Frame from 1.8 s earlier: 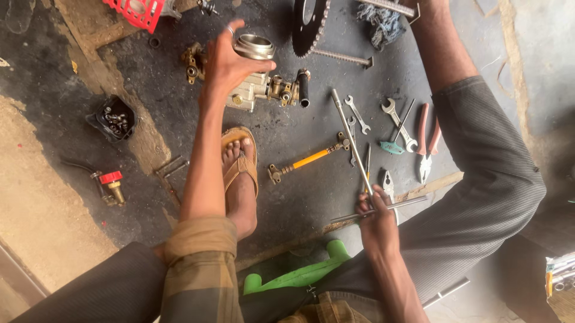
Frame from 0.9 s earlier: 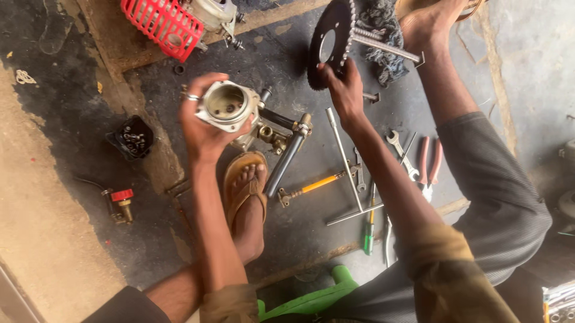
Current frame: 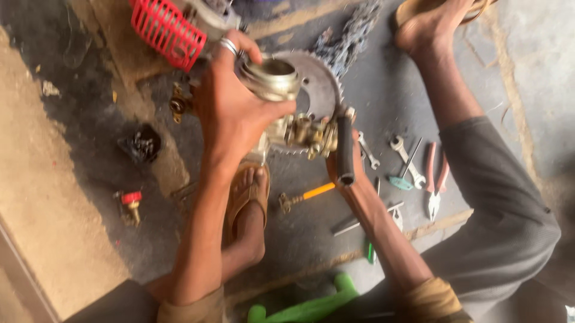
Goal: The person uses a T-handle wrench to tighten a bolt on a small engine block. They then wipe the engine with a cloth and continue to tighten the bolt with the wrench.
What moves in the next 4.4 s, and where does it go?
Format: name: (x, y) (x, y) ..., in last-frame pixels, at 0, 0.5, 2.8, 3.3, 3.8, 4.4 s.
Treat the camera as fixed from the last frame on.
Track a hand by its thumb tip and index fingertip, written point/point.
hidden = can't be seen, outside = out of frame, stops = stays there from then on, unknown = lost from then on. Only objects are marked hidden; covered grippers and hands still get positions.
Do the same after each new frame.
T-handle socket wrench: (353, 173) (353, 173) (394, 216) (381, 203) (379, 204) (385, 195)
small metal engine block with brass fittings and black hose: (265, 117) (271, 100) (286, 93) (284, 94) stops
left hand: (290, 94)/(253, 57) (298, 79)/(277, 40) (318, 78)/(305, 60) (317, 79)/(304, 67) (309, 77)/(302, 79) (314, 74)/(305, 73)
right hand: (347, 124)/(337, 120) (362, 114)/(353, 106) (454, 272)/(433, 269) (432, 253)/(415, 250) (422, 259)/(407, 258) (430, 247)/(437, 238)

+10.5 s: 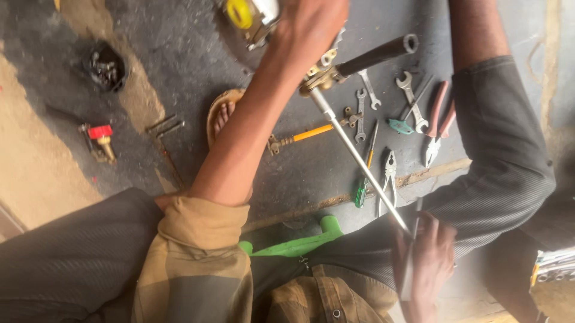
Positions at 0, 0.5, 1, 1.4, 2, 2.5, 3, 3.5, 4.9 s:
T-handle socket wrench: (364, 167) (395, 163) (391, 162) (390, 145) (408, 167) (405, 167) (402, 170) (402, 159) (406, 159)
small metal engine block with brass fittings and black hose: (283, 22) (274, 13) outside stops
left hand: outside/(326, 8) outside outside (461, 175)/(457, 168) (452, 190)/(432, 193) (449, 190)/(437, 188) (439, 180)/(424, 181) (432, 166)/(417, 172) (433, 156)/(427, 148)
right hand: (405, 225)/(416, 217) (455, 237)/(476, 211) (436, 224)/(427, 216) (441, 225)/(439, 210) (505, 273)/(498, 247) (505, 247)/(468, 218) (507, 260)/(478, 236) (444, 257)/(434, 245) (485, 241)/(484, 210)

